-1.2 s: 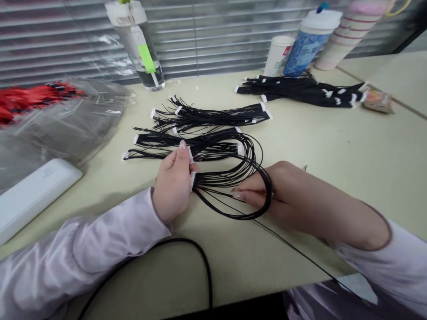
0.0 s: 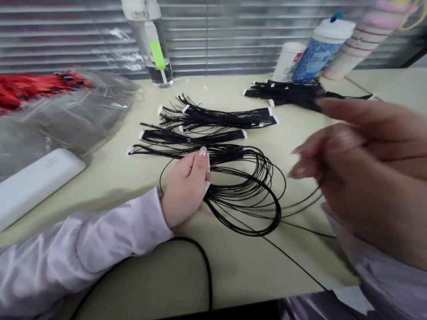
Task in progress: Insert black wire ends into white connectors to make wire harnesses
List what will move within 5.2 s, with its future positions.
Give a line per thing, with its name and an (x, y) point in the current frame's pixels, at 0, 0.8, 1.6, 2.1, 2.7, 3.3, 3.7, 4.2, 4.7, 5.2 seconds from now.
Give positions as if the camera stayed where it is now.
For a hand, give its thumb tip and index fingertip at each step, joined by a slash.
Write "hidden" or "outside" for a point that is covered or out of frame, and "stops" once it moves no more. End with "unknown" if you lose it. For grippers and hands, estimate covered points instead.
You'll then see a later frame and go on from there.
black wire harness with white connectors: (242, 189) (238, 203) (238, 205) (237, 209) (240, 187) (235, 182) (237, 182) (238, 183) (236, 185) (239, 188)
left hand: (205, 150)/(208, 179) (215, 161)/(213, 187) (216, 160)/(213, 186) (220, 163)/(213, 188) (203, 144)/(203, 173) (202, 146)/(205, 173) stops
right hand: (334, 138)/(321, 102) (247, 177)/(246, 188) (252, 182)/(248, 194) (238, 181)/(238, 189) (263, 190)/(298, 205) (233, 198)/(232, 206) (235, 204)/(229, 205) (235, 200)/(237, 207) (239, 196)/(259, 208) (249, 220)/(272, 223)

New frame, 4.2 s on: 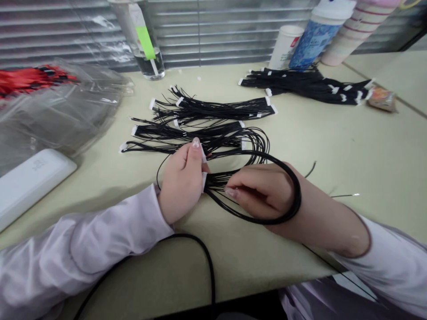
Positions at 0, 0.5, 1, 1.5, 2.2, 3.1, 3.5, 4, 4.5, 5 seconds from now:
black wire harness with white connectors: (237, 176) (236, 178) (238, 181) (237, 179) (243, 181) (241, 192) (239, 195) (238, 197) (237, 201) (236, 204)
left hand: (201, 139)/(204, 168) (199, 140)/(205, 169) (199, 141)/(205, 169) (201, 142)/(205, 169) (202, 143)/(206, 173) (209, 149)/(210, 178) (211, 150)/(211, 178) (212, 154)/(211, 180) (216, 156)/(214, 181) (218, 159)/(217, 180)
right hand: (235, 193)/(237, 201) (239, 189)/(260, 201) (250, 213)/(273, 215) (225, 206)/(242, 210) (335, 122)/(326, 104) (243, 162)/(248, 163) (241, 164)/(247, 174) (236, 166)/(239, 174) (232, 168)/(234, 172) (227, 172)/(232, 176)

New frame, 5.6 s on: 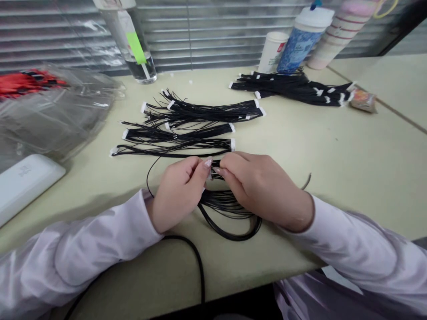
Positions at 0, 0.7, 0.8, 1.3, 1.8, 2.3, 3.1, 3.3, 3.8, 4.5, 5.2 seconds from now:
black wire harness with white connectors: (225, 203) (226, 202) (227, 203) (227, 207) (228, 185) (223, 171) (215, 159) (215, 155) (218, 165) (227, 204) (227, 206)
left hand: (210, 161)/(205, 184) (204, 162)/(203, 185) (204, 162)/(202, 185) (207, 165)/(206, 183) (193, 147)/(195, 174) (180, 138)/(185, 162) (174, 137)/(182, 152) (173, 139)/(180, 150) (177, 138)/(181, 156) (199, 160)/(198, 185) (202, 162)/(201, 187)
right hand: (221, 169)/(225, 176) (227, 170)/(230, 180) (224, 171)/(229, 181) (221, 172)/(225, 178) (248, 153)/(250, 156) (264, 183)/(284, 194) (309, 288)/(307, 272) (229, 208)/(201, 202) (303, 104)/(291, 114) (229, 174)/(226, 182) (234, 175)/(232, 175)

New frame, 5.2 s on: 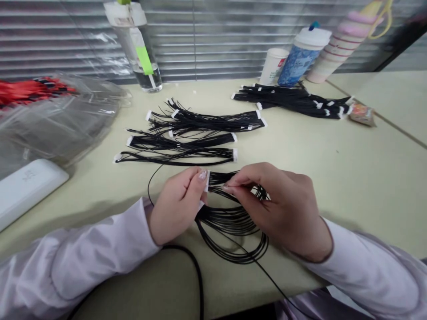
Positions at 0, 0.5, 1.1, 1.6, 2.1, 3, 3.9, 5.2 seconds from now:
black wire harness with white connectors: (228, 219) (227, 222) (216, 166) (226, 190) (228, 212) (226, 201) (293, 91) hidden
left hand: (205, 172)/(203, 197) (208, 174)/(204, 200) (177, 138)/(183, 154) (190, 155)/(193, 182) (206, 170)/(205, 195) (205, 164)/(202, 185) (212, 204)/(214, 203) (160, 135)/(219, 155)
right hand: (236, 187)/(235, 187) (235, 191)/(227, 197) (272, 187)/(274, 194) (267, 163)/(259, 147) (233, 180)/(230, 176) (214, 178)/(213, 163) (278, 91)/(292, 71) unknown

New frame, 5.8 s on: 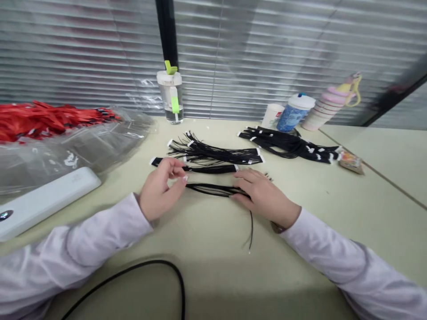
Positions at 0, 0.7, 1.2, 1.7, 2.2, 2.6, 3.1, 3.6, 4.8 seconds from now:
black wire harness with white connectors: (217, 189) (226, 185) (224, 189) (226, 190) (250, 211) (230, 197) (219, 210) (218, 211) (222, 220)
left hand: (188, 180)/(186, 172) (196, 182)/(196, 180) (195, 179)/(193, 179) (193, 174)/(187, 176) (188, 177)/(186, 162) (194, 185)/(192, 174) (206, 175)/(203, 190) (201, 173)/(200, 189) (192, 176)/(199, 192)
right hand: (233, 197)/(231, 187) (256, 186)/(254, 185) (261, 202)/(250, 183) (272, 212)/(258, 187) outside/(403, 191) (308, 141)/(291, 142) (213, 166)/(210, 166) (205, 182)/(198, 169) (223, 206)/(228, 212)

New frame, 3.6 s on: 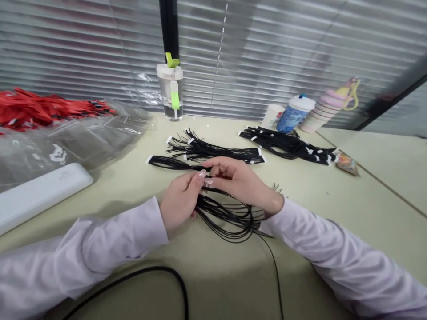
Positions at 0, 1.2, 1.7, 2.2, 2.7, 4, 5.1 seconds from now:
black wire harness with white connectors: (228, 213) (232, 225) (232, 216) (228, 227) (232, 227) (233, 238) (233, 226)
left hand: (205, 171)/(204, 189) (197, 175)/(202, 191) (203, 173)/(202, 191) (204, 176)/(202, 196) (204, 176)/(202, 199) (212, 184)/(206, 205) (206, 176)/(206, 193)
right hand: (210, 181)/(202, 168) (229, 208)/(234, 213) (280, 145)/(271, 133) (226, 185)/(226, 192) (233, 189)/(234, 196) (220, 195)/(220, 200) (216, 205)/(224, 217)

